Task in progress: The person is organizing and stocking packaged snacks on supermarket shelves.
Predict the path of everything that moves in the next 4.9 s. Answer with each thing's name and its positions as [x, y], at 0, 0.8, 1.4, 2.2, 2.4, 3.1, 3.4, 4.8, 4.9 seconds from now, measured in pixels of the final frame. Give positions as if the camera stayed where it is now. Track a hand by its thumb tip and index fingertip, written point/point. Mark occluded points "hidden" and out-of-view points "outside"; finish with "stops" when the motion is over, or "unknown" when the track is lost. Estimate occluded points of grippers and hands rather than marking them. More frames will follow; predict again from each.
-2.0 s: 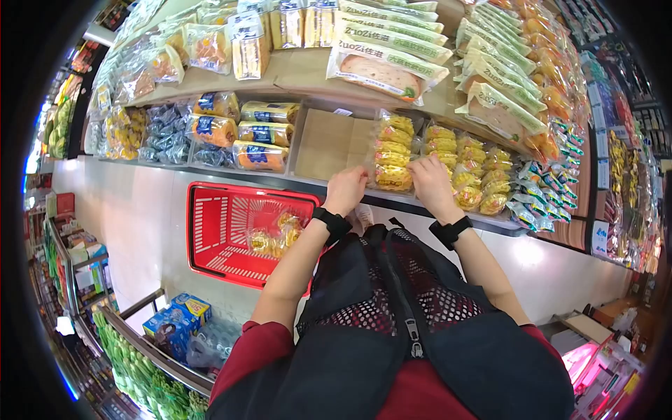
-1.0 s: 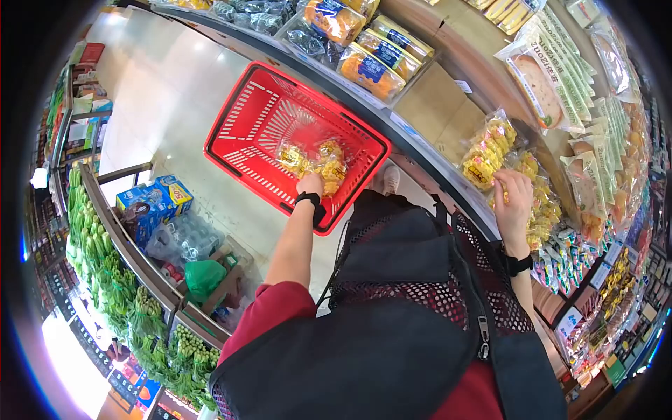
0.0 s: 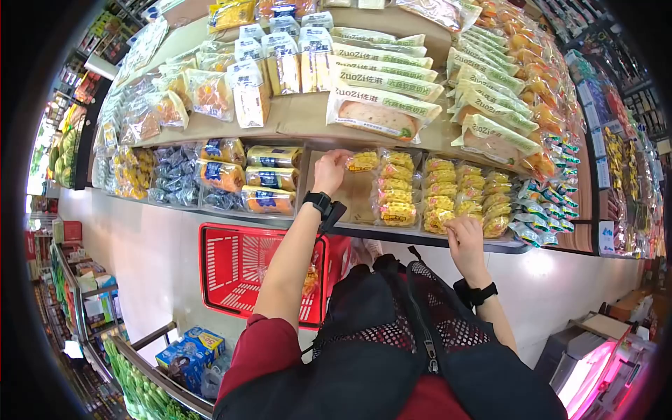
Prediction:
yellow cake in clear wrapper: hidden hidden [307, 273] [334, 210] [346, 177] [357, 170] stops
yellow cake in clear wrapper: hidden hidden hidden hidden hidden hidden hidden [316, 247] [328, 227]
left hand: [346, 157]/[348, 156] [257, 254]/[254, 254] [307, 276]/[300, 277] [307, 222]/[309, 216] [325, 184]/[326, 182] [308, 209]/[302, 196] [275, 272]/[272, 274] [285, 248]/[290, 247] [299, 231]/[303, 228]
right hand: [450, 231]/[449, 226] [422, 221]/[419, 217] [414, 230]/[409, 226] [350, 213]/[346, 197] [363, 175]/[361, 168] [402, 187]/[398, 177] [431, 216]/[428, 210] [330, 253]/[324, 234] [340, 229]/[336, 215]

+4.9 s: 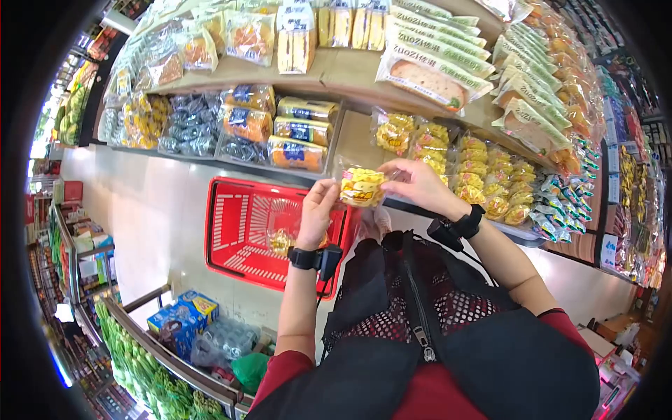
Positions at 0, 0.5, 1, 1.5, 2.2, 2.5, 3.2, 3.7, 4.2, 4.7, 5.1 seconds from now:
yellow cake in clear wrapper: [361, 187] [388, 151] stops
yellow cake in clear wrapper: hidden hidden hidden hidden [300, 233] [300, 215] [388, 170] [386, 166] [389, 155] stops
left hand: [333, 186]/[337, 184] [375, 157]/[367, 142] [325, 177]/[315, 163] [302, 244]/[293, 243] [304, 240]/[302, 240] [292, 230]/[289, 227] [383, 158]/[383, 153] [378, 185]/[355, 143] [382, 165]/[362, 142] [381, 169]/[364, 149] [275, 225]/[270, 226]
right hand: [381, 187]/[378, 173] [404, 145]/[408, 143] [457, 175]/[454, 163] [463, 191]/[459, 182] [464, 202]/[460, 196] [457, 193]/[453, 187] [480, 204]/[479, 198] [405, 158]/[406, 138] [404, 145]/[405, 141] [401, 152]/[401, 138] [450, 176]/[447, 166]

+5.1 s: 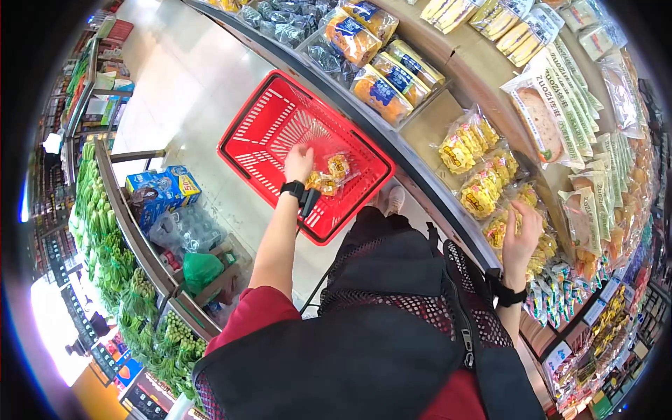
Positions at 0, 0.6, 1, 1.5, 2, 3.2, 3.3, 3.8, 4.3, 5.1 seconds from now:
yellow cake in clear wrapper: hidden hidden hidden hidden hidden [453, 135] [459, 157] [453, 169] stops
left hand: [313, 149]/[307, 147] [339, 183]/[330, 178] [341, 174]/[343, 179] [345, 181]/[349, 186] [337, 165]/[345, 169] [427, 133]/[426, 125] [438, 143]/[437, 138] [438, 154]/[436, 150] [304, 140]/[301, 135] [332, 184]/[330, 170]
right hand: [511, 212]/[514, 202] [512, 234]/[512, 227] [505, 234]/[506, 228] [502, 239]/[502, 234] [497, 238]/[499, 233] [497, 211]/[499, 204] [503, 220]/[506, 215] [491, 220]/[495, 210] [465, 196]/[471, 183] [483, 221]/[482, 215]

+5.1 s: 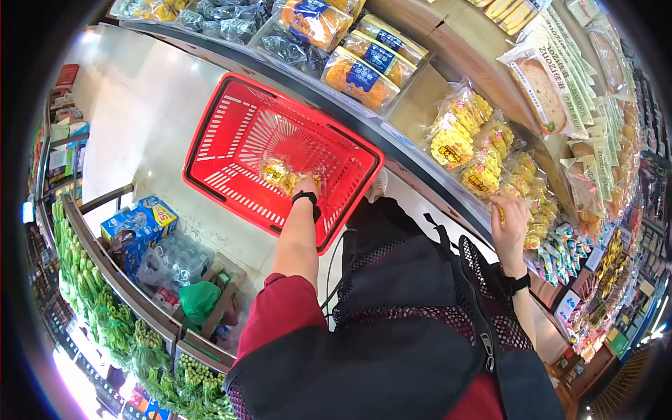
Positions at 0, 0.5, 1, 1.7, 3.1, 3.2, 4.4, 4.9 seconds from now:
yellow cake in clear wrapper: [294, 183] [302, 174] [451, 140] [473, 82] [457, 78] [460, 82] [464, 90] [461, 92]
left hand: [314, 184]/[308, 169] [304, 189]/[301, 187] [475, 188]/[474, 179] [460, 88]/[466, 71] [447, 90]/[435, 60] [452, 95]/[439, 64] [446, 88]/[458, 72] [453, 84]/[455, 81]
right hand: [496, 206]/[495, 200] [478, 196]/[476, 189] [437, 182]/[461, 134] [502, 178]/[513, 155] [425, 130]/[427, 124] [424, 128]/[428, 122] [443, 123]/[452, 119] [514, 222]/[524, 207]

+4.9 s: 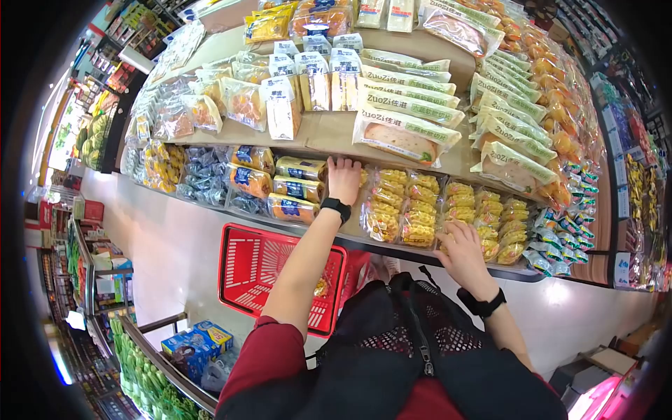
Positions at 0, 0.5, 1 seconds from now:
yellow cake in clear wrapper: [359, 176] [351, 176] [336, 181]
left hand: [352, 173]/[353, 170] [342, 187]/[342, 182] [286, 283]/[279, 284]
right hand: [437, 255]/[439, 238] [436, 258]/[437, 243] [416, 253]/[412, 246]

